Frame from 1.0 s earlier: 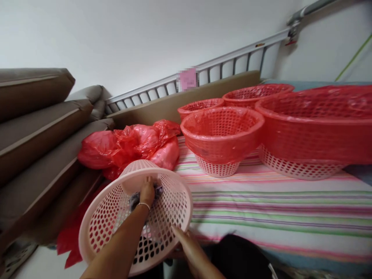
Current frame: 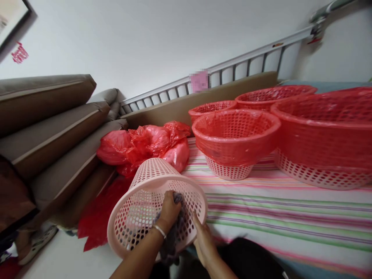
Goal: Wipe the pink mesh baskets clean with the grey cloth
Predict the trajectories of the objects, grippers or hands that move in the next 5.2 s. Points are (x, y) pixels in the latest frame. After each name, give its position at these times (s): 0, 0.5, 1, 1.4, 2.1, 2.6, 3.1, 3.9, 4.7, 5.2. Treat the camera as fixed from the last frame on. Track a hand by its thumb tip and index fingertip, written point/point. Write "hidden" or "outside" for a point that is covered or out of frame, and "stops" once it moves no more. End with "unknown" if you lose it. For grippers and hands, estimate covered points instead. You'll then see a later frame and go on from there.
pale pink mesh basket: (157, 203) (154, 201) (158, 211) (158, 204) (157, 201) (155, 205) (153, 201) (142, 213) (157, 209) (151, 213)
grey cloth: (171, 219) (162, 201) (175, 233) (165, 218) (164, 214) (162, 223) (159, 197) (156, 214) (173, 230) (164, 212)
left hand: (177, 203)/(177, 194) (169, 182)/(166, 177) (185, 239)/(190, 224) (172, 199)/(175, 194) (172, 202)/(176, 193) (169, 214)/(176, 209) (170, 184)/(168, 180) (160, 193)/(160, 188) (185, 243)/(185, 220) (169, 185)/(166, 180)
right hand: (194, 210)/(189, 207) (192, 209)/(187, 206) (197, 212)/(189, 210) (191, 217)/(180, 215) (194, 207)/(190, 204) (190, 213)/(186, 209) (189, 210)/(186, 208) (177, 227)/(172, 224) (193, 209)/(192, 205) (192, 213)/(192, 208)

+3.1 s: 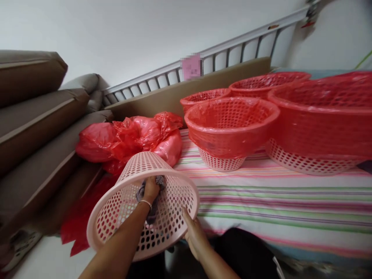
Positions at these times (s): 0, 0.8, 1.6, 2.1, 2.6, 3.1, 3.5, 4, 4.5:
pale pink mesh basket: (144, 201) (131, 216) (149, 209) (142, 214) (148, 202) (143, 213) (143, 208) (147, 200) (134, 226)
grey cloth: (151, 194) (147, 213) (166, 228) (157, 210) (159, 193) (173, 251) (157, 196) (159, 193) (167, 258)
left hand: (162, 180)/(160, 175) (151, 191)/(151, 185) (179, 240)/(178, 217) (161, 181)/(158, 176) (164, 186)/(163, 183) (166, 228)/(172, 224) (162, 178)/(160, 175) (163, 185)/(161, 182) (165, 235)/(172, 235)
right hand: (183, 207)/(180, 203) (170, 227)/(165, 222) (187, 206)/(185, 201) (186, 211)/(186, 204) (187, 206)/(185, 201) (183, 213)/(182, 206) (185, 208)/(185, 205) (181, 209)/(182, 207) (179, 217)/(178, 210)

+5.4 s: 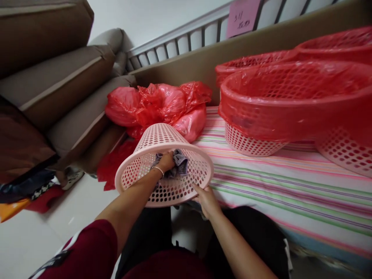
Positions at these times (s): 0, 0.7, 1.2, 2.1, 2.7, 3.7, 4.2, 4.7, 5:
pale pink mesh basket: (163, 163) (163, 167) (168, 165) (166, 171) (166, 167) (166, 168) (166, 168) (165, 166) (171, 166)
grey cloth: (174, 164) (183, 189) (184, 192) (184, 199) (178, 162) (179, 184) (171, 173) (165, 164) (179, 175)
left hand: (178, 159)/(176, 155) (189, 189)/(192, 186) unknown

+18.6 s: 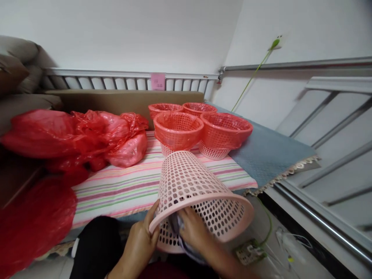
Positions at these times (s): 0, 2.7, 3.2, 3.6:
left hand: (153, 227)/(157, 201) (167, 231)/(170, 226) (164, 233)/(167, 231) (164, 230)/(168, 225)

